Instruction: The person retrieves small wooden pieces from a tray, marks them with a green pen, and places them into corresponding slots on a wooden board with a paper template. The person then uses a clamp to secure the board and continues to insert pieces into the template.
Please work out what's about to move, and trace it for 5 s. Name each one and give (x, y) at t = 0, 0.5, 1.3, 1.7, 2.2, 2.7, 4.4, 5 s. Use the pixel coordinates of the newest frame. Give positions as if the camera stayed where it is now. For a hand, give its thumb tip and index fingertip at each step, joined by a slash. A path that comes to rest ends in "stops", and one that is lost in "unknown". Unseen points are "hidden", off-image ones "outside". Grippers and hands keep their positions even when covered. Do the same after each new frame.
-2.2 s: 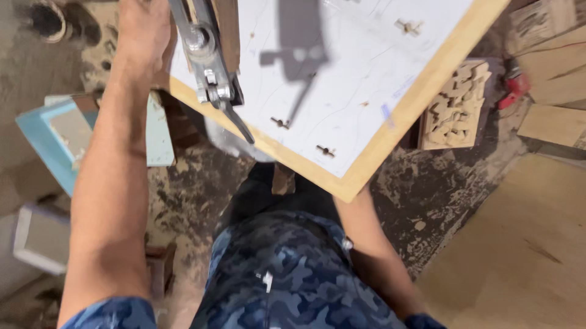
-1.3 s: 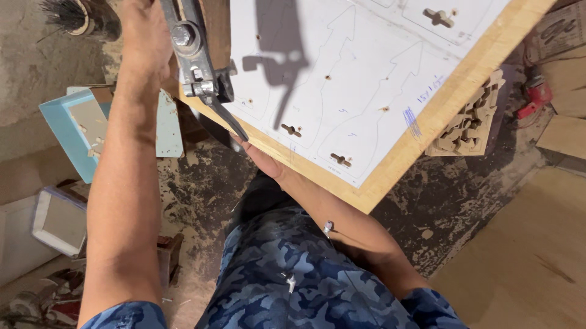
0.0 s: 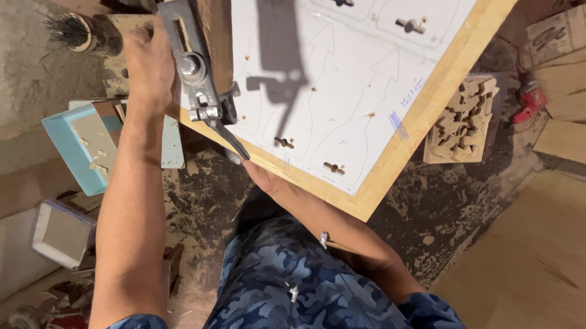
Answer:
wooden board with paper template: (339, 69) (321, 49) (216, 90) (203, 93) (203, 93) (203, 93) (241, 76) (242, 79)
scroll saw arm with metal blade clamp: (195, 73) (195, 73) (207, 117) (225, 119) (229, 122) (226, 121) (166, 96) (166, 96)
left hand: (158, 14)/(173, 42) (160, 23)/(169, 40) (237, 132)/(213, 88) (234, 128)/(226, 107) (224, 132)/(216, 120) (219, 129)/(215, 121) (160, 69)/(161, 72) (155, 71)/(161, 73)
right hand: (254, 132)/(240, 125) (415, 127)/(367, 107) (199, 45)/(204, 32) (185, 52)/(213, 65) unknown

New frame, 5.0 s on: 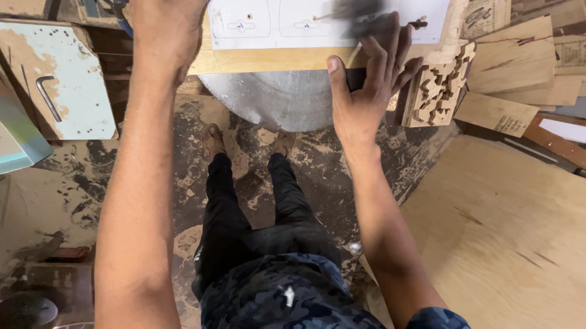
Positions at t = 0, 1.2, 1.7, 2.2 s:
wooden board with paper template: (311, 23) (268, 25) (196, 21) (187, 44)
left hand: outside (209, 38)/(165, 11) (94, 45)/(107, 34) (174, 142)/(177, 131)
right hand: (333, 59)/(360, 41) (299, 72)/(350, 32) (329, 75)/(354, 36) (355, 61)/(356, 52)

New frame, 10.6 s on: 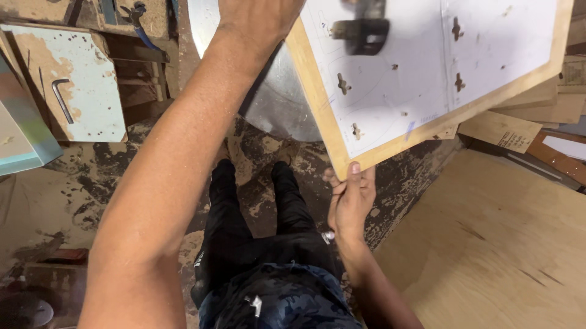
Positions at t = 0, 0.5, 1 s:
wooden board with paper template: (430, 55) (395, 53) (356, 40)
right hand: (355, 165)/(352, 151) (409, 135)/(410, 119) (445, 97)/(447, 78)

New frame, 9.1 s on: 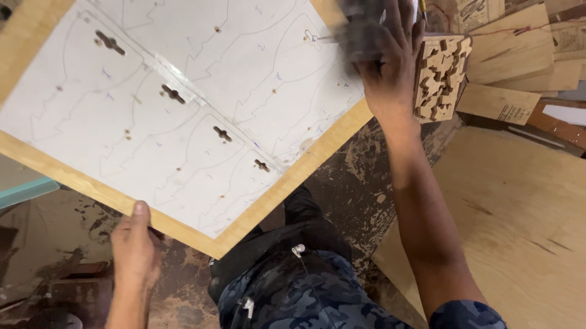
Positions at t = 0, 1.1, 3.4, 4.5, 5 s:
wooden board with paper template: (179, 87) (209, 118) (169, 51) (159, 80) (225, 114)
left hand: (140, 201)/(150, 225) (198, 238)/(213, 244) (1, 38)/(8, 38) unknown
right hand: (361, 45)/(365, 23) (342, 30)/(354, 7) (321, 68)/(336, 34) (335, 40)/(331, 32) (332, 24)/(332, 19)

